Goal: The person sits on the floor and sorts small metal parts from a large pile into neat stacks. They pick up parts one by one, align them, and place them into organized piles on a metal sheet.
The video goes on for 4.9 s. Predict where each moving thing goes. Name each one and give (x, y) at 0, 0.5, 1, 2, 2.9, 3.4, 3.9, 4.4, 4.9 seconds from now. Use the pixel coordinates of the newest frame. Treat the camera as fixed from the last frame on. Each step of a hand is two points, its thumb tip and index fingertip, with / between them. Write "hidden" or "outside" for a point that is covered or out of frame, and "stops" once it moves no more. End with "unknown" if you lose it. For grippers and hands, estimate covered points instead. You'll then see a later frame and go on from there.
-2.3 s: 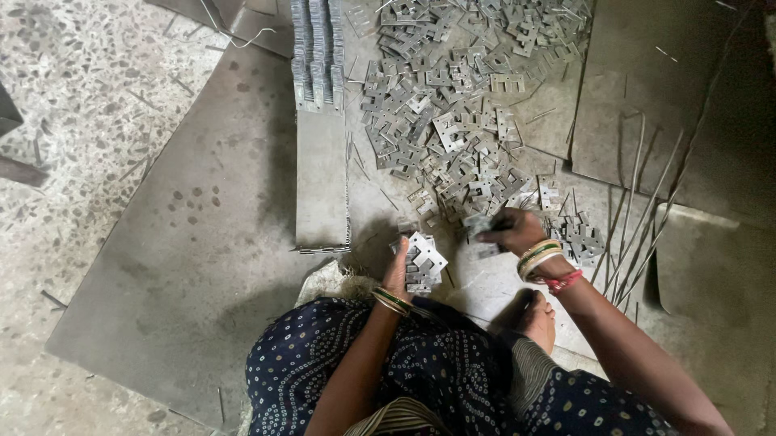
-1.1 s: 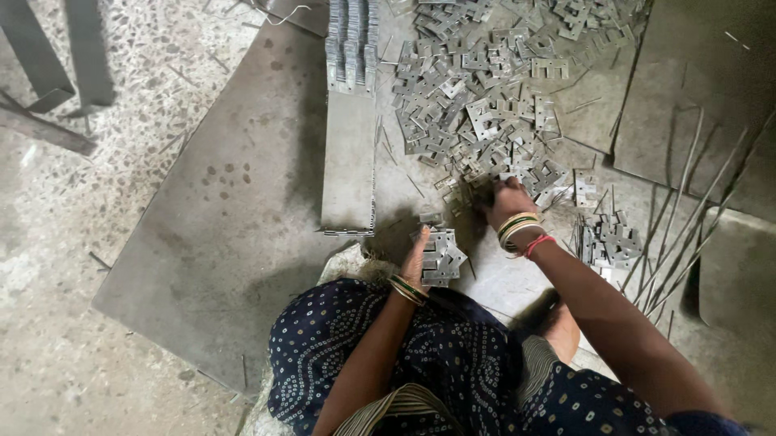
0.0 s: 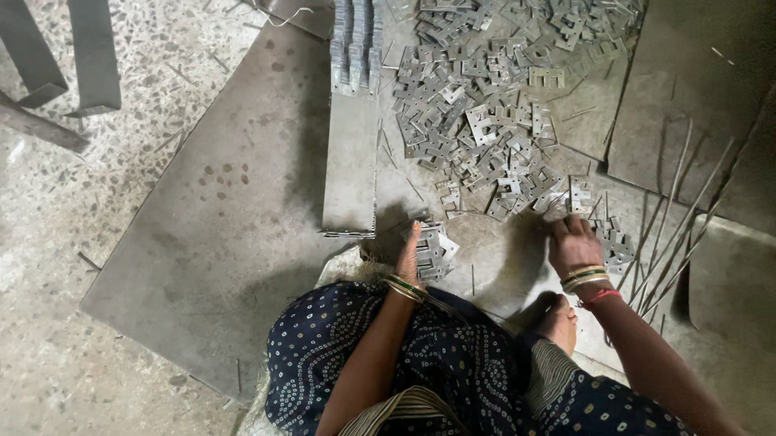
stack of E-shaped metal plates: (433, 251) (432, 250) (445, 223) (375, 185) (354, 190) (356, 190) (352, 190) (355, 196) (359, 196)
left hand: (416, 224)/(430, 232) (416, 228)/(431, 228) (472, 231)/(452, 191) (383, 211)/(355, 157) (321, 157)/(338, 141) (346, 194)/(346, 155) (281, 153)/(314, 126) (360, 195)/(350, 153) (349, 175)/(351, 166)
right hand: (550, 231)/(549, 226) (483, 255)/(475, 237) (498, 251)/(501, 234) (366, 222)/(385, 145) (364, 225)/(364, 155) (371, 226)/(380, 156) (353, 223)/(383, 142) (376, 228)/(362, 183) (370, 225)/(375, 165)

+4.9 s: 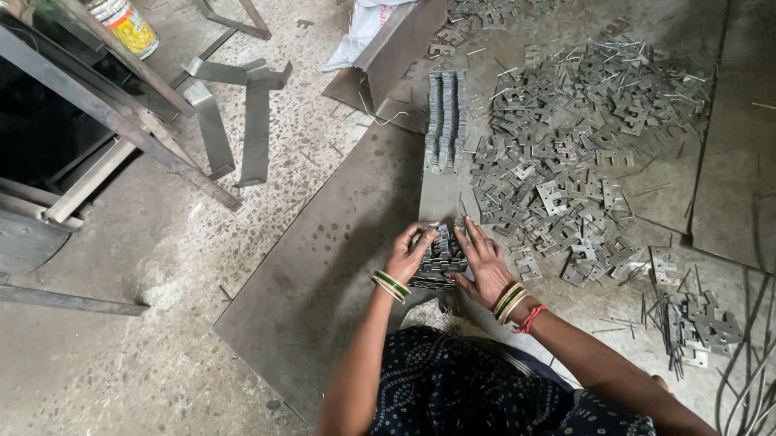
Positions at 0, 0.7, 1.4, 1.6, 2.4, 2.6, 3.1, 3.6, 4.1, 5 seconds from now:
stack of E-shaped metal plates: (443, 251) (442, 247) (442, 243) (443, 243) (444, 248) (445, 249) (442, 235) (439, 237) (437, 239) (434, 184)
left hand: (435, 233)/(437, 227) (432, 228)/(435, 223) (427, 210)/(428, 209) (426, 216)/(424, 216) (429, 226)/(429, 230) (415, 230)/(429, 213) (392, 209)/(418, 192) (448, 256)/(427, 203) (439, 259)/(437, 219) (562, 292)/(560, 254)
right hand: (451, 276)/(459, 224) (449, 271)/(454, 223) (450, 268)/(458, 224) (451, 268)/(463, 220) (449, 271)/(470, 211) (443, 274)/(462, 211) (431, 271)/(470, 199) (430, 268)/(457, 212) (471, 284)/(492, 234) (645, 267)/(648, 248)

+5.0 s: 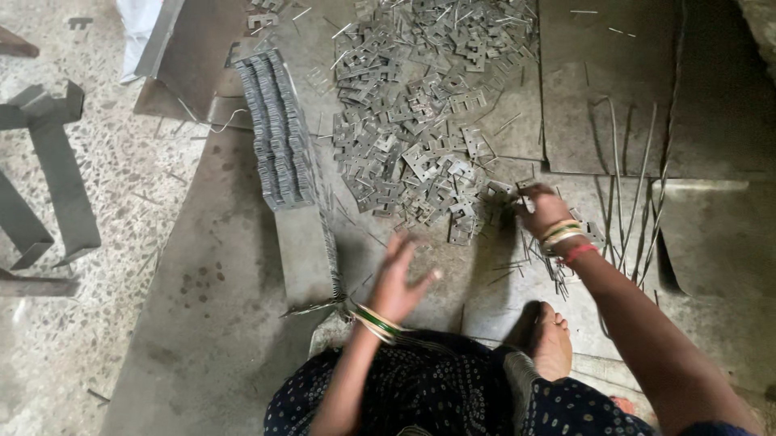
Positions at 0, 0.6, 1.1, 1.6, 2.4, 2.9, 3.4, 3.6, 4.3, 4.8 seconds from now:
left hand: (442, 272)/(430, 234) (445, 294)/(444, 281) (426, 284)/(429, 269) (426, 276)/(420, 268) (422, 280)/(423, 270) (413, 274)/(428, 270) (409, 272)/(427, 267) (414, 274)/(424, 266) (415, 279)/(407, 265) (414, 278)/(423, 272)
right hand: (518, 206)/(517, 187) (503, 235)/(497, 225) (467, 214)/(475, 205) (468, 262)/(481, 251) (461, 227)/(453, 207) (502, 222)/(515, 205) (483, 247)/(479, 231) (483, 250)/(473, 233) (480, 241)/(473, 230) (524, 194)/(535, 188)

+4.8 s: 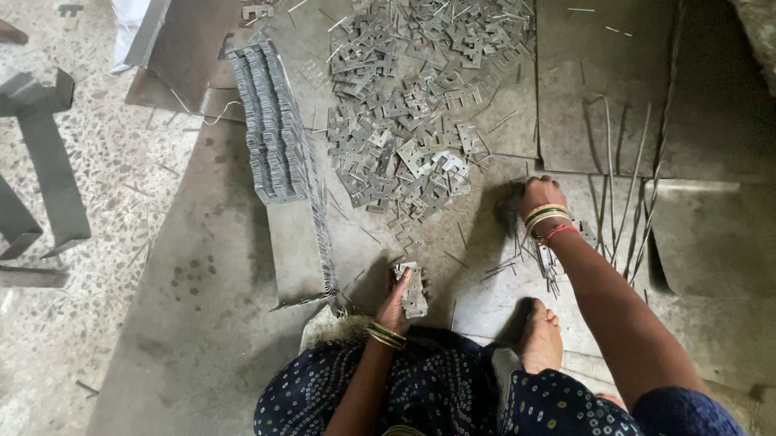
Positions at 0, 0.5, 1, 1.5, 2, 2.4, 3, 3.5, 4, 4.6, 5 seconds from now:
stack of E-shaped metal plates: (411, 289) (418, 287) (406, 298) (402, 299) (405, 300) (402, 287) (401, 288) (409, 286) (406, 286) (404, 285) (392, 286)
left hand: (406, 274)/(415, 268) (399, 267)/(411, 264) (397, 274)/(405, 266) (392, 276)/(401, 273) (397, 274)/(407, 271) (376, 267)/(400, 267) (373, 270)/(398, 267) (387, 265)/(409, 263) (388, 268)/(407, 265) (375, 266)/(399, 259) (364, 268)/(387, 261)
right hand: (517, 192)/(528, 186) (446, 243)/(445, 227) (418, 235)/(420, 197) (417, 226)/(420, 213) (409, 223)/(416, 208) (416, 247)/(417, 227) (431, 257)/(431, 245) (462, 242)/(449, 225) (464, 260)/(463, 248) (453, 238)/(445, 227) (473, 235)/(464, 212)

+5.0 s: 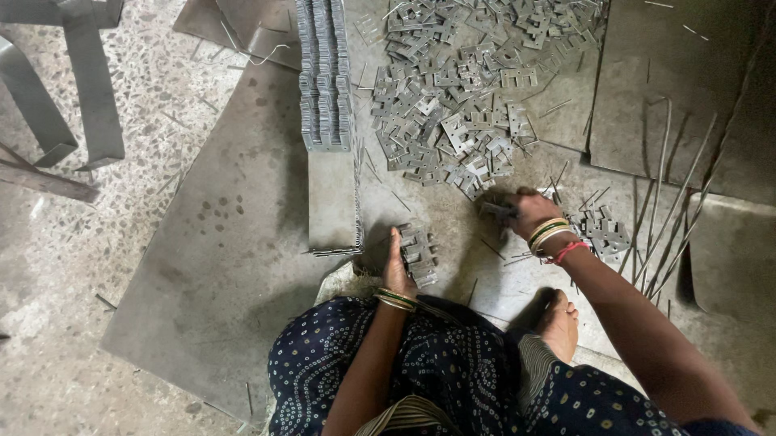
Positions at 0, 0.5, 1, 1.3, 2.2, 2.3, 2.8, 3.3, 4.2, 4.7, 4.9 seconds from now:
stack of E-shaped metal plates: (416, 254) (410, 257) (416, 258) (418, 260) (425, 264) (423, 262) (419, 262) (423, 263) (427, 266) stops
few dark metal plates: (497, 211) (470, 280) (490, 232) (580, 224) hidden hidden hidden hidden hidden hidden hidden
single E-shaped metal plate: hidden hidden hidden hidden hidden (458, 174) (477, 220) (484, 227) hidden hidden hidden
left hand: (392, 233)/(415, 230) (382, 235)/(400, 225) (391, 234)/(410, 225) (395, 236)/(415, 227) (408, 241)/(422, 237) (405, 237)/(423, 237) (390, 235)/(422, 239) (393, 237)/(422, 233) (399, 234)/(429, 232) stops
right hand: (505, 218)/(500, 193) (471, 289)/(477, 274) (489, 228)/(495, 224) (573, 217)/(579, 216) (447, 200)/(458, 159) (450, 213)/(464, 167) (487, 264)/(488, 222) (481, 228)/(494, 214) (496, 233)/(522, 226) (480, 229)/(487, 228) (500, 221)/(521, 212)

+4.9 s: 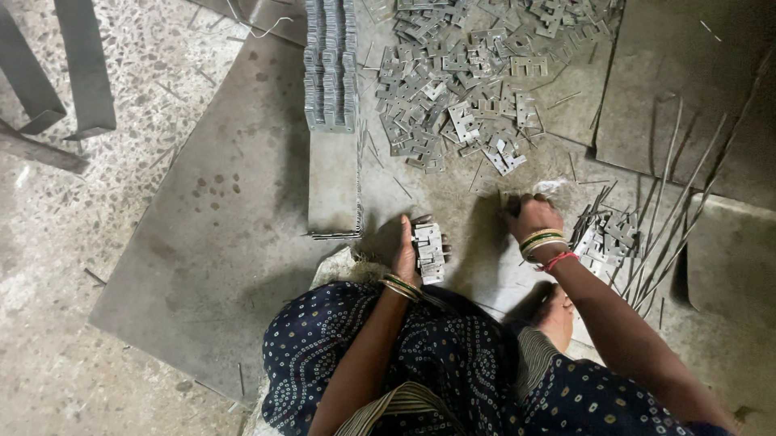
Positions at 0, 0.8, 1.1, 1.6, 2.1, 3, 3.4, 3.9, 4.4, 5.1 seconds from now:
left hand: (401, 218)/(431, 217) (386, 226)/(421, 225) (392, 222)/(426, 223) (396, 223)/(434, 237) (395, 221)/(427, 225) (397, 219)/(430, 223) (400, 216)/(430, 228) (407, 218)/(432, 224) stops
right hand: (502, 212)/(523, 204) (468, 182)/(491, 181) (487, 216)/(494, 202) (484, 172)/(490, 140) (479, 196)/(471, 158) (482, 230)/(480, 227) (504, 230)/(523, 220) (500, 235)/(498, 226) (491, 218)/(498, 207) (503, 226)/(514, 226)

